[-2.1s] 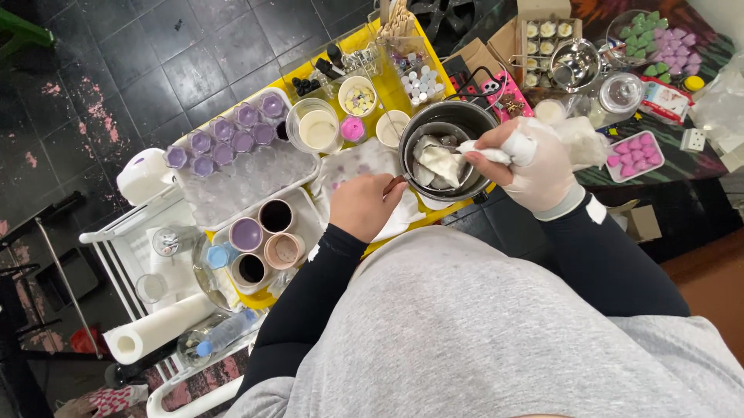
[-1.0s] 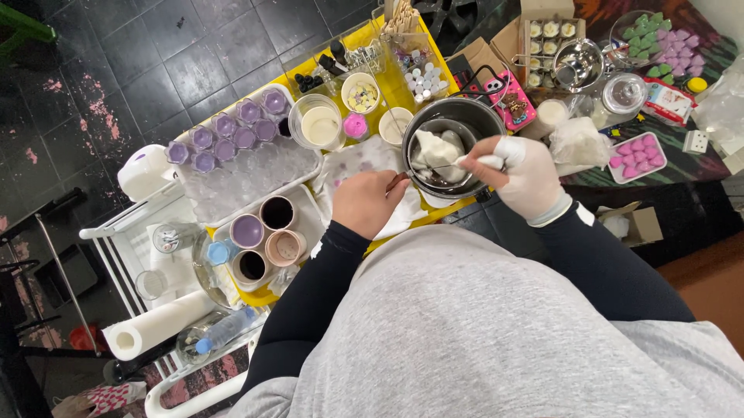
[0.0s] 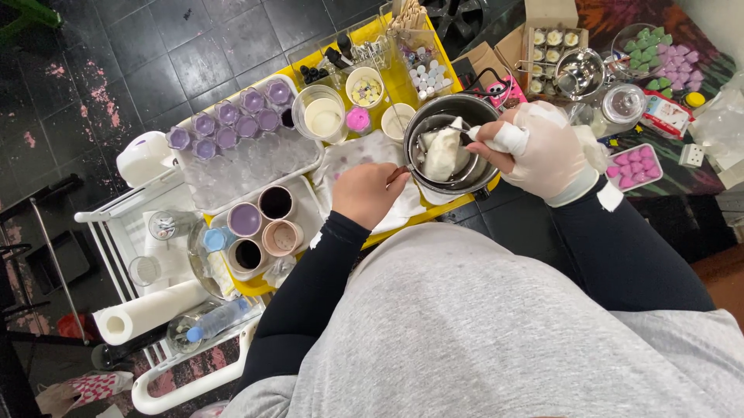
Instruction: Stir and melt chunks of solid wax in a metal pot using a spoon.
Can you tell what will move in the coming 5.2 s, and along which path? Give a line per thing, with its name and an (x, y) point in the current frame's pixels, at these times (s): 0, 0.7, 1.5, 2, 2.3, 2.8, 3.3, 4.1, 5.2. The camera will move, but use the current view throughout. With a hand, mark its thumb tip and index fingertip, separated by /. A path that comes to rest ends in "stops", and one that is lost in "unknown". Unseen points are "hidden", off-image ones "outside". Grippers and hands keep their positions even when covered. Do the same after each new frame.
metal spoon with white wrapped handle: (473, 132) (465, 157) (469, 128) (472, 142) (453, 150) (476, 128) (456, 144) (482, 128) (481, 133)
large white wax chunk: (442, 152) (438, 150) (440, 153) (439, 151) (429, 145) (442, 152) (429, 144) (436, 149) (436, 149)
right hand: (468, 152)/(482, 136) (448, 166)/(460, 157) (453, 132)/(471, 123) (452, 152)/(465, 146) (436, 163)/(446, 151) (462, 136)/(480, 128) (437, 156)/(448, 146) (463, 131)/(478, 130) (462, 137)/(476, 134)

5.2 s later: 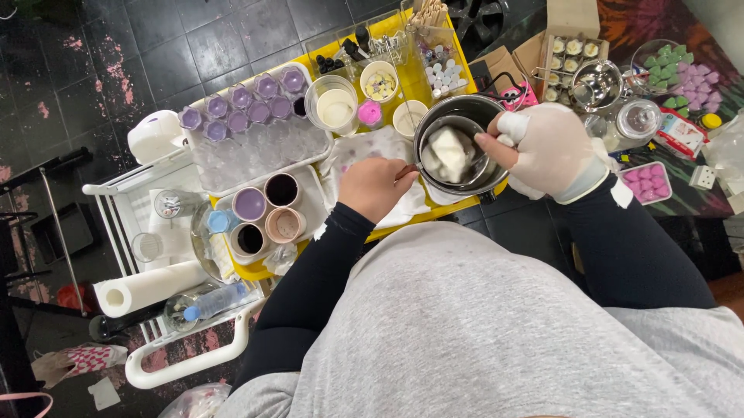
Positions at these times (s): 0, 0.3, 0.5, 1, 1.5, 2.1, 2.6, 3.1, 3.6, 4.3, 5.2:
metal spoon with white wrapped handle: (495, 139) (467, 162) (463, 142) (486, 149) (464, 147) (478, 160) (470, 138) (476, 165) (468, 139) (453, 173) (491, 154)
right hand: (477, 142)/(490, 140) (451, 169)/(462, 161) (452, 158)/(465, 152) (471, 148)/(487, 150) (451, 162)/(462, 154) (460, 166)/(470, 161) (462, 148)/(478, 141) (457, 174)/(470, 166) (463, 149)/(475, 141) (445, 181)/(447, 168) (489, 169)/(505, 159)

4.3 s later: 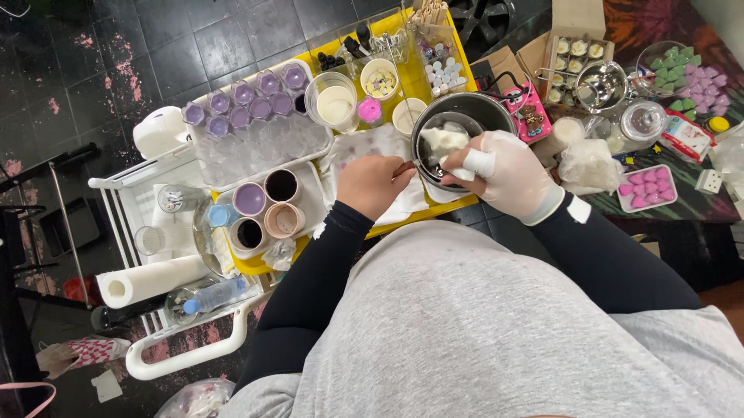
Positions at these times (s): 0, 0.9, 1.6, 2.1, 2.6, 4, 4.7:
metal spoon with white wrapped handle: (456, 172) (493, 154) (499, 150) (510, 142) (503, 139) (496, 143) (498, 147)
large white wax chunk: (443, 142) (448, 149) (449, 148) (451, 151) stops
right hand: (447, 180)/(449, 167) (491, 169)/(507, 158) (500, 167)/(516, 155) (509, 155)/(528, 149) (502, 145)/(517, 138) (514, 135)/(517, 131) (529, 154)/(542, 146)

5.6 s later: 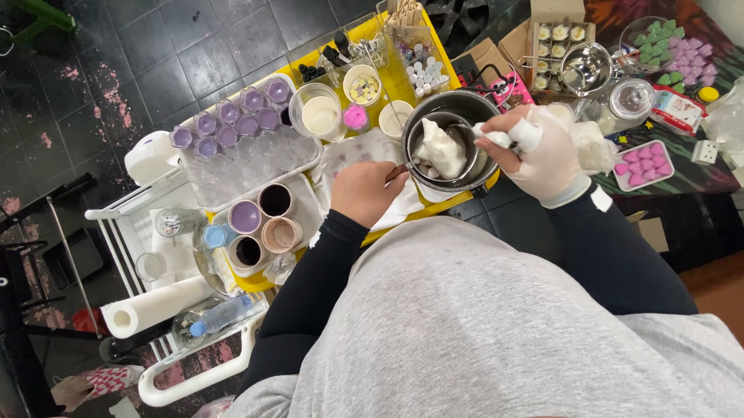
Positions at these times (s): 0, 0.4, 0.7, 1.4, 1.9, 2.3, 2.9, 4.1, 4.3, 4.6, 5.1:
metal spoon with white wrapped handle: (479, 130) (488, 167) (452, 179) (485, 132) (441, 160) (474, 123) (448, 151) (482, 138) (471, 158) (450, 156) (471, 156)
right hand: (476, 144)/(489, 130) (479, 173)/(487, 166) (450, 195)/(450, 179) (471, 139)/(483, 132) (444, 165)/(434, 156) (463, 129)/(473, 121) (449, 157)/(444, 148) (470, 141)/(485, 138) (463, 165)/(473, 155) (449, 165)/(447, 152) (461, 159)/(474, 154)

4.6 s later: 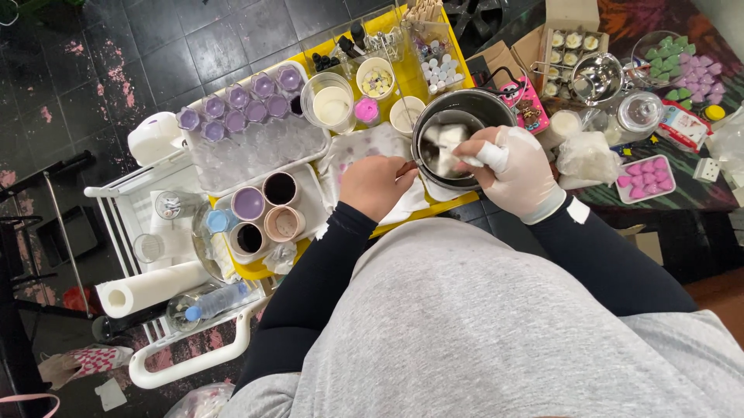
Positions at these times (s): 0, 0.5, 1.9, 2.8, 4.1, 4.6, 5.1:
metal spoon with white wrapped handle: (463, 157) (485, 158) (462, 138) (463, 136) (490, 157) (477, 134) (482, 164)
right hand: (461, 165)/(460, 152) (474, 160)/(487, 156) (459, 152)/(462, 137) (462, 148)/(465, 136) (481, 158)/(493, 153) (477, 144)/(482, 136) (474, 169)/(482, 161)

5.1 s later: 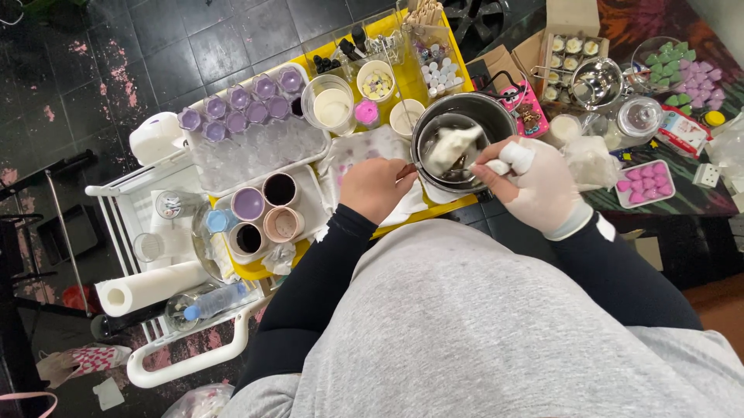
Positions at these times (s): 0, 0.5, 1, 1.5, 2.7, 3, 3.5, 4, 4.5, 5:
metal spoon with white wrapped handle: (482, 167) (485, 146) (483, 170) (495, 136) (506, 144) (510, 152) (465, 171) (475, 141) (464, 152) (490, 148)
right hand: (474, 172)/(483, 164) (481, 157)/(487, 148) (479, 170)/(485, 166) (495, 146)/(505, 142) (506, 162)/(515, 154) (504, 158)/(517, 154) (462, 185)/(465, 173) (471, 152)/(482, 145) (454, 163)/(461, 152) (478, 150)/(490, 149)

